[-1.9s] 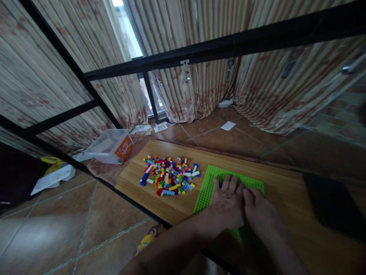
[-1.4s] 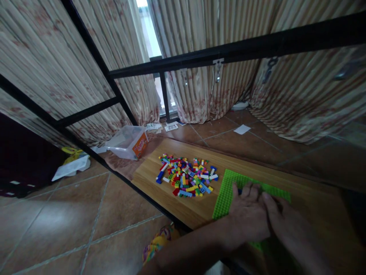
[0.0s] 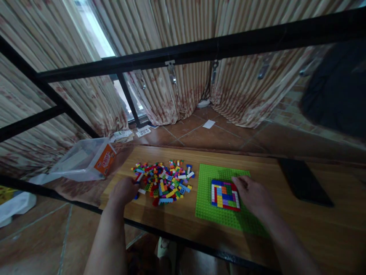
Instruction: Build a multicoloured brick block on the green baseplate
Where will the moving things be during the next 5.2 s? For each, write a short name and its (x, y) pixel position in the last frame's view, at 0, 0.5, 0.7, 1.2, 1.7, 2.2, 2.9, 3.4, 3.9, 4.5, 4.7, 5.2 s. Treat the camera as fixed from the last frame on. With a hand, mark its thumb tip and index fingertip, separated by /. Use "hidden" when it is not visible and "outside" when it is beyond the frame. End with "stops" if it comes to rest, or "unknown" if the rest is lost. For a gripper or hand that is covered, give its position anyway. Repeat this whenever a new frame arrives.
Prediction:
long blue brick: (137, 183) (168, 179) (182, 180) (197, 182) hidden hidden hidden hidden hidden hidden hidden hidden
small lime green brick: hidden hidden hidden hidden hidden hidden hidden (205, 181) (214, 182) stops
left hand: (138, 185)/(136, 190) (167, 178)/(167, 179) (180, 183)/(182, 182) (194, 186)/(195, 184) (163, 180)/(166, 178) (144, 194)/(151, 184) (159, 184)/(162, 179) (206, 187)/(208, 180) (214, 186)/(217, 182) (209, 190)/(214, 186) (208, 193)/(216, 192) (211, 195)/(217, 192)
right hand: (234, 178)/(234, 183) (233, 177)/(233, 181) (233, 176)/(233, 180) (231, 180)/(233, 182) (231, 180)/(233, 184) (230, 181)/(232, 185) (228, 182)/(230, 183) (231, 177)/(228, 176) (216, 186)/(212, 179) stops

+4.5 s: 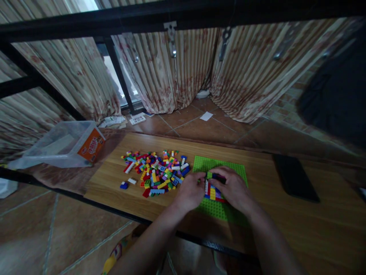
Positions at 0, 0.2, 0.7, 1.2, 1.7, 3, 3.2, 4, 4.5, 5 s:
long blue brick: hidden hidden hidden hidden hidden (201, 173) (211, 181) stops
left hand: (202, 182)/(208, 179) (202, 185)/(209, 185) (204, 188)/(211, 184) (205, 189)/(210, 185) (206, 193)/(210, 175) (197, 177)/(199, 174) (208, 184)/(211, 181) (201, 181)/(207, 177) (203, 183)/(208, 177) (204, 180)/(208, 175)
right hand: (211, 178)/(207, 174) (210, 178)/(207, 174) (210, 178)/(207, 174) (210, 178)/(207, 174) (212, 179)/(208, 173) (228, 169)/(223, 168) (216, 179)/(211, 177) (217, 183)/(213, 183) stops

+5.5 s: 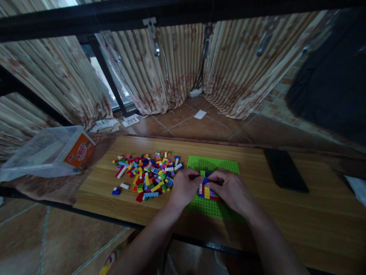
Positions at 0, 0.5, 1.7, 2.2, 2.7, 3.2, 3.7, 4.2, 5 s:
green baseplate with multicoloured brick block: (213, 186) (213, 186) (214, 186) (228, 189) (228, 189) (219, 187) stops
long blue brick: (206, 180) (207, 180) (213, 172) stops
small white, pink and green brick cluster: hidden hidden hidden hidden hidden hidden hidden (150, 166) (191, 176)
left hand: (201, 178)/(201, 177) (201, 179)/(201, 177) (210, 206)/(201, 180) (210, 189)/(213, 179) (205, 178)/(208, 168) (201, 179)/(205, 168) (147, 167)/(148, 165) (148, 170)/(148, 170) (195, 174)/(192, 180)
right hand: (208, 183)/(207, 184) (208, 183)/(207, 184) (219, 172)/(218, 177) (235, 175)/(239, 187) (234, 178)/(237, 187) (227, 177)/(228, 189) (225, 177)/(228, 187) (225, 174)/(226, 181) (191, 176)/(192, 185)

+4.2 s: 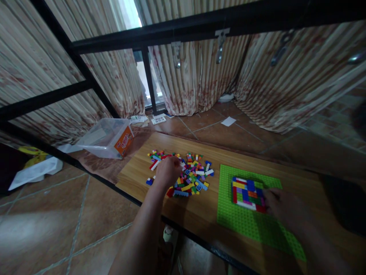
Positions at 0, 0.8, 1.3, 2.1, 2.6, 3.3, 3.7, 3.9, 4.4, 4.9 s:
small white, pink and green brick cluster: (181, 164) (227, 184) (227, 182) (228, 183) (226, 188) (212, 185) hidden hidden hidden hidden
left hand: (180, 168)/(180, 167) (236, 183)/(230, 189) (233, 178)/(230, 183) (237, 182)/(230, 184) (202, 169)/(201, 173) (187, 170)/(189, 172) (186, 171)/(188, 174) (185, 167)/(188, 170) (171, 174)/(179, 169) (175, 180)/(181, 179)
right hand: (263, 191)/(263, 199) (230, 184)/(228, 193) (237, 183)/(233, 187) (233, 180)/(232, 186) (228, 182)/(223, 178) (219, 172)/(211, 166) (220, 173)/(215, 172) (217, 177)/(213, 177) (214, 181)/(210, 181) (215, 181)/(210, 182)

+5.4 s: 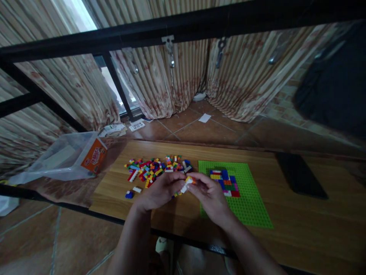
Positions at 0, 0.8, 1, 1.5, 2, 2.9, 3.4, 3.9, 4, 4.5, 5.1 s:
small orange brick: (193, 180) (197, 175) (196, 179) hidden hidden hidden hidden hidden hidden (207, 180) (236, 174)
small white brick: (185, 187) (186, 173) (183, 172) (164, 174) hidden hidden hidden hidden hidden hidden hidden
small lime green brick: hidden hidden hidden hidden hidden (172, 179) (187, 179) hidden hidden hidden (207, 180)
left hand: (189, 183)/(188, 188) (192, 179)/(191, 187) (189, 178)/(188, 186) (164, 179)/(163, 183) (148, 181)/(150, 184) (173, 185)/(172, 184) (193, 185)/(189, 184) (182, 178)/(180, 170) (183, 178)/(181, 171) (189, 180)/(186, 175) (212, 186)/(210, 182)
right hand: (187, 186)/(186, 177) (200, 176)/(196, 175) (199, 177)/(195, 174) (196, 181)/(193, 179) (195, 183)/(193, 180) (186, 185)/(184, 183) (190, 182)/(190, 181) (195, 184)/(190, 183) (196, 185)/(190, 182) (203, 182)/(198, 174) (233, 174)/(232, 167)

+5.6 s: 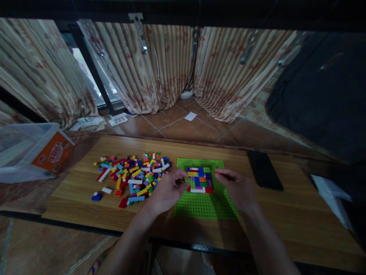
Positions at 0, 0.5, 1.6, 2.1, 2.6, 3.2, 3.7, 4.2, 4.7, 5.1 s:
small orange brick: (217, 175) (206, 175) stops
small lime green brick: (187, 180) (187, 181) (186, 182) (186, 182) (187, 183) (188, 183) (190, 183) (191, 180) (139, 157) (130, 158)
left hand: (190, 185)/(191, 181) (189, 185)/(191, 183) (186, 185)/(189, 182) (186, 186)/(188, 183) (186, 188)/(189, 184) (188, 187)/(190, 185) (189, 187)/(191, 187) (186, 188)/(190, 184) (140, 160)/(143, 164) (130, 160)/(132, 157)
right hand: (215, 174)/(215, 172) (208, 172)/(209, 177) (207, 177)/(209, 179) (215, 172)/(214, 177) (209, 171)/(210, 177) (209, 172)/(210, 180) (209, 172)/(209, 180) (216, 162)/(213, 171) (172, 179)/(167, 177) (157, 193)/(153, 190)

